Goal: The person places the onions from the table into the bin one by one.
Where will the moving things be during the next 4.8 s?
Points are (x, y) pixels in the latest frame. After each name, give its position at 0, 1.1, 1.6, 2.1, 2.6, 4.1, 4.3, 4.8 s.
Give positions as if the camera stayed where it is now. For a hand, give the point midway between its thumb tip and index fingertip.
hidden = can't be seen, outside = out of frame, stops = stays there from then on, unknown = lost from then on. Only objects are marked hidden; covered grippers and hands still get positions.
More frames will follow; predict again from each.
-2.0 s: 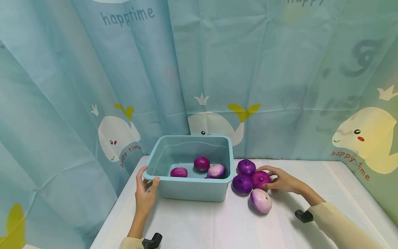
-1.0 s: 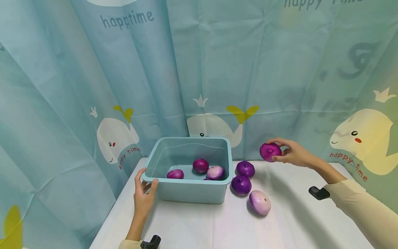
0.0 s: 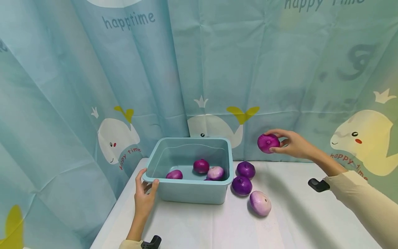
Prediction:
magenta onion: (269, 143) (206, 142) (192, 149) (188, 153) (188, 179) hidden hidden hidden
right hand: (268, 143) (203, 142) (189, 150) (185, 153) (186, 148) (252, 144) (258, 147) (257, 154)

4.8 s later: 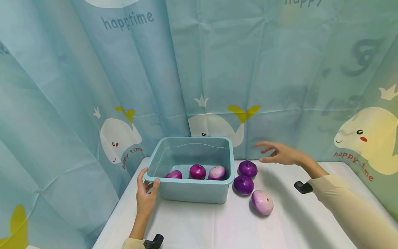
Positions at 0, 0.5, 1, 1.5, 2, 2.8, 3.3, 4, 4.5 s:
dark purple onion: (248, 169) (248, 169) (247, 170) (247, 171) (247, 171) (253, 160) (255, 140) (261, 131) (250, 130)
right hand: (259, 153) (249, 164) (247, 169) (247, 170) (246, 170) (251, 161) (255, 141) (261, 132) (250, 131)

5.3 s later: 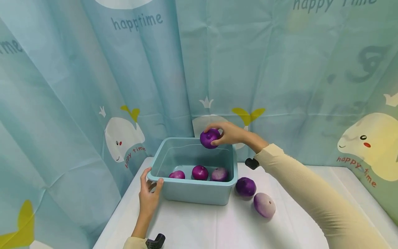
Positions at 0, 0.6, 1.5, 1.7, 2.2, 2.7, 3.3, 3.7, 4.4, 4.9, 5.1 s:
dark purple onion: (210, 139) (196, 146) (191, 154) (192, 166) (186, 168) stops
right hand: (208, 139) (193, 147) (188, 154) (186, 152) (187, 150) (204, 147) (238, 157) (255, 167) (265, 202) (261, 204) (261, 204)

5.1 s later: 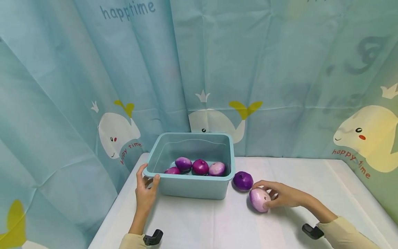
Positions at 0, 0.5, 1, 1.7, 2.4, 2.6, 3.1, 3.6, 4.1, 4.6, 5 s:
pale pink and purple onion: (260, 200) (251, 200) (250, 201) (255, 183) (263, 140) (263, 135) (261, 133) (235, 132) (209, 137) (196, 147) (195, 149)
right hand: (258, 198) (258, 192) (249, 200) (254, 183) (262, 140) (262, 135) (260, 133) (234, 132) (206, 137) (193, 147) (192, 149)

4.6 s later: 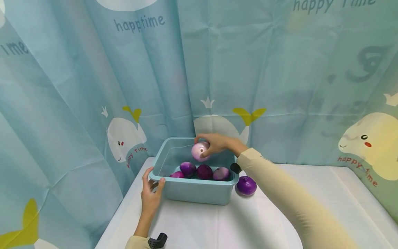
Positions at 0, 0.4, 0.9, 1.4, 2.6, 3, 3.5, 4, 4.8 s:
pale pink and purple onion: (201, 151) (200, 153) (196, 163) (196, 160) stops
right hand: (198, 151) (197, 153) (196, 152) (197, 145) (242, 144) (248, 156) (248, 173) (245, 181) (245, 184)

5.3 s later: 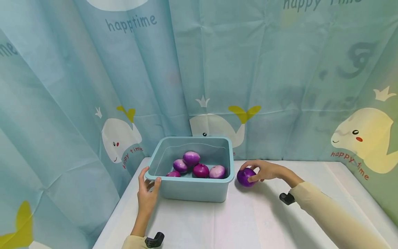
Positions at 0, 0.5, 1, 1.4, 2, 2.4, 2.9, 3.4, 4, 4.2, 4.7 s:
dark purple onion: (247, 177) (256, 157) (259, 134) (260, 126) (244, 132) (221, 134) (200, 142) (191, 150) (190, 151) (191, 154) (195, 175)
right hand: (244, 176) (253, 157) (259, 134) (260, 127) (243, 131) (219, 134) (198, 142) (188, 149) (188, 152) (188, 152) (195, 144)

